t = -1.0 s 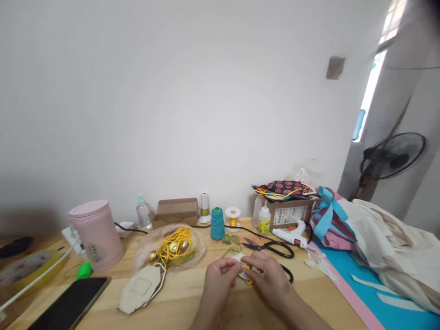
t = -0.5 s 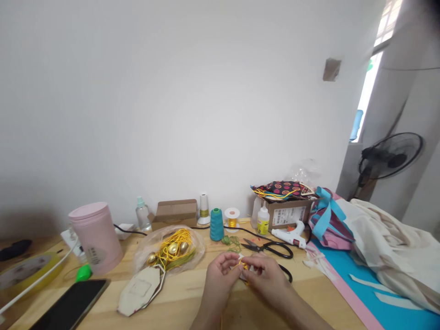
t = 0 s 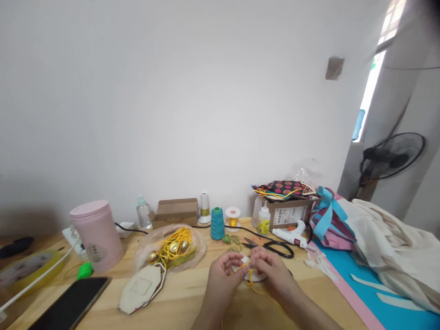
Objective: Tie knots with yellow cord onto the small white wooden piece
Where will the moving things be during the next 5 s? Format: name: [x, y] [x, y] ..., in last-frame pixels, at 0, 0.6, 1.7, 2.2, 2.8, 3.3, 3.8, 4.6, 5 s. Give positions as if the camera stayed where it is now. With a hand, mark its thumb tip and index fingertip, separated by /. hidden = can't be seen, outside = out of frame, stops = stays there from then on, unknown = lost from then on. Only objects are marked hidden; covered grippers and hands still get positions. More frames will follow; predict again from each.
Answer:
left hand: [248, 268]/[242, 257] [242, 263]/[237, 255] [245, 265]/[245, 264] [249, 266]/[248, 266] [250, 269]/[250, 270] [247, 265]/[252, 269] [245, 264]/[248, 264] [249, 268]/[247, 268] [251, 269]/[248, 271]
right hand: [252, 261]/[253, 269] [255, 252]/[254, 241] [253, 253]/[249, 262] [264, 241]/[260, 249] [248, 260]/[245, 270] [249, 259]/[246, 268] [251, 256]/[249, 265] stops

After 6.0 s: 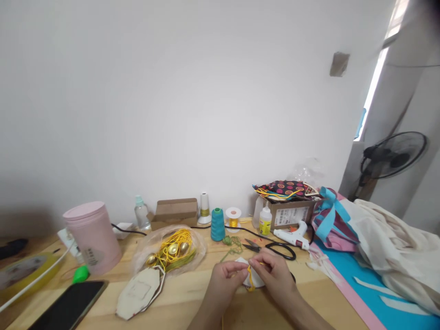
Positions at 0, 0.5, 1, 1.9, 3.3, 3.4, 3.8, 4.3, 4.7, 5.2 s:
yellow knotted cord: [250, 274] [249, 272] [247, 265] [247, 275] [245, 273] [243, 274] [243, 271] [244, 272] [243, 276] [236, 269]
left hand: [250, 270]/[252, 268] [249, 268]/[250, 268] [248, 265]/[247, 265] [243, 266]/[246, 271] [243, 269]/[247, 265] [244, 270]/[247, 267] [242, 268]/[247, 265] [242, 269]/[243, 264] [241, 272]/[242, 270] [234, 262]/[237, 261]
right hand: [252, 258]/[251, 267] [255, 255]/[255, 265] [246, 267]/[241, 261] [244, 268]/[246, 276] [244, 253]/[246, 261] [243, 255]/[246, 262] [246, 252]/[246, 260] [245, 253]/[245, 259] [244, 256]/[245, 264] [245, 250]/[245, 264]

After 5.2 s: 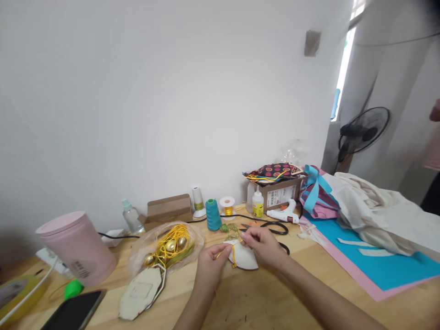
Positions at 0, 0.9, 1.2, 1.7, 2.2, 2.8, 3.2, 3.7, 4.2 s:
right hand: [241, 234]/[242, 246] [239, 252]/[238, 253] [245, 235]/[238, 241] [236, 252]/[228, 247] [235, 246]/[230, 246] [233, 259]/[230, 254] [241, 250]/[237, 258] [236, 254]/[234, 258] [232, 256]/[230, 249]

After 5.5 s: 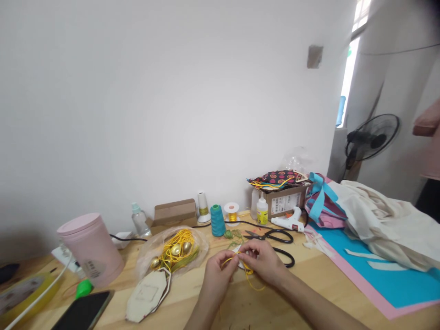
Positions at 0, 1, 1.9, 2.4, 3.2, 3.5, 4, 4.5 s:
left hand: [240, 256]/[239, 260] [238, 258]/[241, 256] [237, 256]/[240, 253] [237, 256]/[237, 254] [237, 256]/[233, 244] [236, 256]/[232, 244] [238, 259]/[236, 248] [238, 257]/[236, 253]
right hand: [241, 254]/[238, 255] [241, 255]/[239, 257] [239, 256]/[237, 257] [238, 256]/[237, 259] [241, 253]/[236, 256] [238, 257]/[238, 259] [239, 260]/[242, 264] [249, 261]/[253, 264]

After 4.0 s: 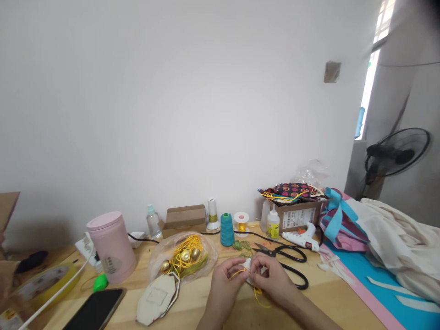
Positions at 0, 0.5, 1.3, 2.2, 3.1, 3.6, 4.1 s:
yellow knotted cord: [253, 284] [252, 276] [246, 274] [249, 272] stops
left hand: [249, 272]/[247, 260] [249, 270]/[247, 265] [244, 266]/[240, 257] [248, 269]/[247, 268] [248, 269]/[250, 271] stops
right hand: [249, 273]/[252, 277] [261, 275]/[265, 279] [246, 271]/[242, 261] [250, 264]/[252, 281] [256, 256]/[253, 263] [260, 252]/[257, 259] [264, 247]/[262, 254]

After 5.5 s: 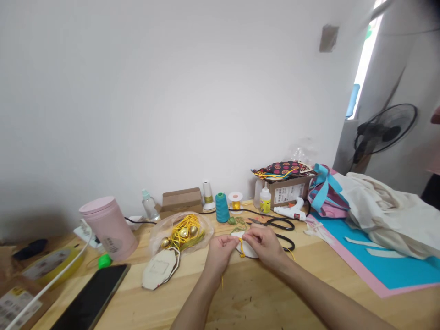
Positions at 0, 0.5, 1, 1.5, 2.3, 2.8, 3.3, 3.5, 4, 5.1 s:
yellow knotted cord: [241, 244] [241, 244] [244, 243] [243, 246] [244, 245] [242, 247] [248, 249] [249, 249] [248, 249] [240, 247]
left hand: [240, 238]/[242, 242] [240, 238]/[243, 239] [243, 241]/[245, 241] [242, 239]/[244, 242] [242, 239]/[242, 241] [247, 245]/[246, 243] [251, 249]/[251, 249] [251, 249]/[252, 252] [249, 244]/[250, 248] [240, 238]/[240, 242]
right hand: [245, 234]/[243, 243] [245, 233]/[243, 239] [245, 232]/[243, 239] [244, 233]/[243, 240] [247, 232]/[246, 239] [244, 237]/[243, 240] [244, 236]/[243, 240] [244, 236]/[243, 241] [244, 235]/[244, 239] [252, 223]/[247, 219]

